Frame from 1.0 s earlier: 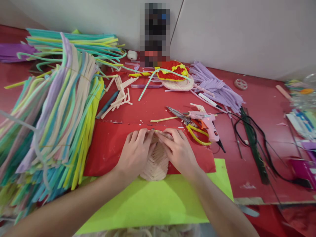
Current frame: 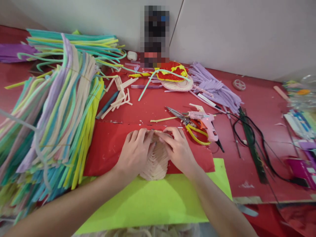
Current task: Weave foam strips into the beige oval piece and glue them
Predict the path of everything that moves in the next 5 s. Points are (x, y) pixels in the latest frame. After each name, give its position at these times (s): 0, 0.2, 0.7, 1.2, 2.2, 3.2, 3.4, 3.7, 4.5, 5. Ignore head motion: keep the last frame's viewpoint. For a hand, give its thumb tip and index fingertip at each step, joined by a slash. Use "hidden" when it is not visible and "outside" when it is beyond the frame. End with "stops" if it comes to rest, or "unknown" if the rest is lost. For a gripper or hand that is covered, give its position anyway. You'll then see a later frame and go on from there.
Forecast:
pink hot glue gun: (206, 123) (206, 123) (206, 123) (209, 123) (226, 121) (229, 126) stops
yellow-handled scissors: (188, 123) (188, 123) (188, 123) (188, 123) (188, 123) (195, 123) (193, 125) (197, 128) (195, 128) (195, 128)
pale yellow fuzzy strip: (175, 118) (175, 118) (175, 118) (175, 118) (175, 118) (189, 111) (193, 98) (210, 94) (204, 126) (199, 126)
left hand: (152, 143)/(153, 131) (152, 143)/(153, 131) (152, 143)/(153, 131) (147, 139)/(148, 127) (150, 138)/(147, 130) (154, 108)/(156, 107) (154, 101)/(160, 99) (151, 118)/(155, 114) (155, 133)/(157, 132) (157, 137)/(156, 136)
right hand: (163, 140)/(155, 132) (163, 139)/(156, 132) (164, 138)/(157, 131) (207, 124)/(212, 119) (225, 121)/(229, 120) (189, 121)/(189, 118) (188, 124)/(189, 120) (184, 123)/(183, 117) (170, 130)/(170, 129) (166, 131)/(165, 132)

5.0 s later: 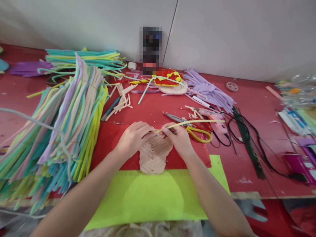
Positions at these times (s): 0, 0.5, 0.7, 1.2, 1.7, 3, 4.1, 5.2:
pale yellow fuzzy strip: (189, 122) (184, 110) (186, 109) (193, 118) (193, 118) (192, 119) (193, 118) (194, 123)
left hand: (154, 134)/(154, 133) (156, 141)/(154, 146) (152, 131)/(153, 131) (151, 135)/(146, 131) (154, 136)/(154, 130) (155, 132)/(153, 131) (155, 134)/(153, 132) (154, 134)/(153, 129)
right hand: (162, 128)/(161, 130) (159, 132)/(160, 135) (164, 127)/(164, 130) (166, 125)/(166, 125) (163, 128)/(162, 129) stops

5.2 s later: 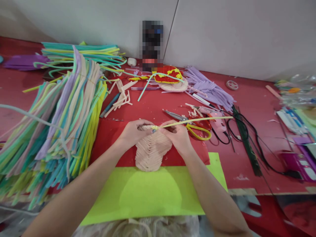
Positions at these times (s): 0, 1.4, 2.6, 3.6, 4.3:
beige woven oval piece: (152, 149) (151, 148) (151, 144) (149, 127) (153, 118)
yellow-handled scissors: (188, 124) (188, 124) (187, 124) (190, 117) (190, 125)
pale yellow fuzzy strip: (194, 120) (194, 125) (192, 117) (198, 101) (200, 84)
left hand: (154, 131)/(153, 126) (154, 127)/(153, 126) (152, 123)/(148, 122) (146, 109)/(142, 108) (152, 94)/(150, 95)
right hand: (160, 129)/(162, 127) (160, 128)/(162, 127) (200, 130)/(197, 121) (192, 124)/(196, 117) (185, 129)/(189, 126)

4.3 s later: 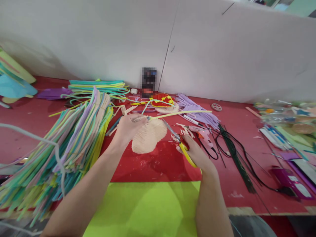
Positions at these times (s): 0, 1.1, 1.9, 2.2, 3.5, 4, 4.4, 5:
beige woven oval piece: (149, 136) (150, 145) (153, 146) stops
yellow-handled scissors: (179, 142) (179, 147) stops
pale yellow fuzzy strip: (181, 113) (192, 133) (195, 136) (190, 136) (194, 139) (192, 138) stops
left hand: (148, 119)/(147, 119) (157, 128)/(157, 129) (162, 131)/(160, 131) (162, 132)/(161, 132) stops
right hand: (176, 146)/(179, 143) (176, 151)/(174, 144) (179, 153)/(176, 152) (179, 153)/(177, 153) (178, 154)/(176, 147) (178, 154)/(177, 149) (178, 155)/(176, 145) (178, 154)/(176, 147)

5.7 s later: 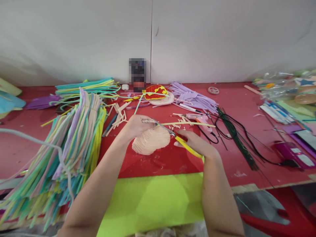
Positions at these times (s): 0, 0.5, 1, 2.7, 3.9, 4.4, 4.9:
beige woven oval piece: (151, 140) (150, 140) (147, 140) (145, 140) (147, 155) stops
yellow-handled scissors: (176, 137) (177, 137) (171, 134) hidden (170, 135) stops
pale yellow fuzzy strip: (188, 123) (188, 125) (187, 123) (182, 125) (177, 125) stops
left hand: (156, 125)/(156, 126) (155, 125)/(156, 126) (152, 124)/(153, 124) (151, 124)/(151, 125) (143, 135)/(145, 134) (135, 131)/(138, 132) (135, 131)/(138, 132)
right hand: (173, 144)/(172, 134) (174, 143)/(172, 137) (172, 142)/(172, 141) unknown

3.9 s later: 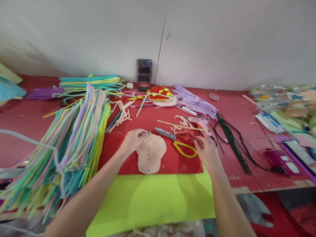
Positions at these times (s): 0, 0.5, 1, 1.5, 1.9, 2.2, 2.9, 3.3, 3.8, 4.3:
left hand: (148, 134)/(149, 134) (139, 130)/(142, 131) (139, 129)/(142, 131) (139, 129)/(142, 131) (139, 129)/(142, 131) (139, 129)/(143, 129) (144, 133)/(146, 132) (143, 131)/(145, 132) (147, 139)/(145, 135) (149, 134)/(150, 132)
right hand: (196, 141)/(195, 137) (196, 141)/(197, 136) (195, 137)/(196, 133) (197, 128)/(195, 125) (193, 124)/(194, 122) (180, 122)/(181, 123) (155, 134)/(154, 132) (154, 134)/(152, 132) (153, 136)/(153, 133) (156, 134)/(155, 134)

